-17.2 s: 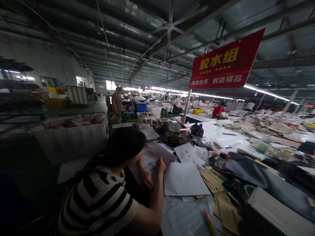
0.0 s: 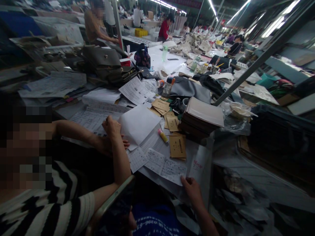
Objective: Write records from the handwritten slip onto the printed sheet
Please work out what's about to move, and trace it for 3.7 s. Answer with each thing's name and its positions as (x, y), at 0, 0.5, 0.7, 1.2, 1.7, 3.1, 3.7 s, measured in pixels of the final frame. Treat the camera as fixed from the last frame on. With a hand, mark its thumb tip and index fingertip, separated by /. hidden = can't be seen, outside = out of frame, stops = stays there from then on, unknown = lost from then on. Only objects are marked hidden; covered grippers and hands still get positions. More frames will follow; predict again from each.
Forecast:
small handwritten slip booklet: (165, 167) (170, 167) (170, 168) (171, 168) (172, 168) (171, 169) (174, 167)
smartphone with pale edge: hidden hidden hidden (119, 213) (132, 221) outside hidden
right hand: (183, 176)/(184, 181) (191, 177)/(192, 181) (193, 177)/(195, 179) (194, 179)/(196, 185) (185, 184)/(185, 188) (168, 177)/(168, 169) (169, 177)/(169, 168)

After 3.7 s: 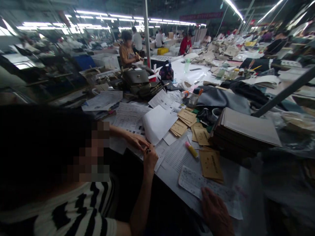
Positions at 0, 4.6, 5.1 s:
right hand: (203, 201)/(202, 190) (204, 192)/(202, 192) (208, 198)/(204, 199)

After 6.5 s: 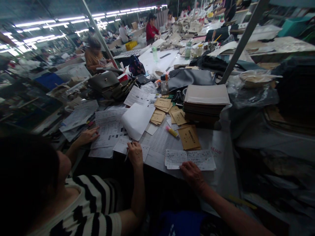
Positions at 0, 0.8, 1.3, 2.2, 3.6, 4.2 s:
left hand: (137, 148)/(140, 144) (148, 155)/(153, 157) (143, 153)/(147, 152) (139, 150)/(140, 151) stops
right hand: (183, 167)/(180, 170) (184, 170)/(180, 170) (191, 164)/(191, 167) (193, 166)/(193, 168) (185, 167)/(182, 167) (180, 166)/(177, 164)

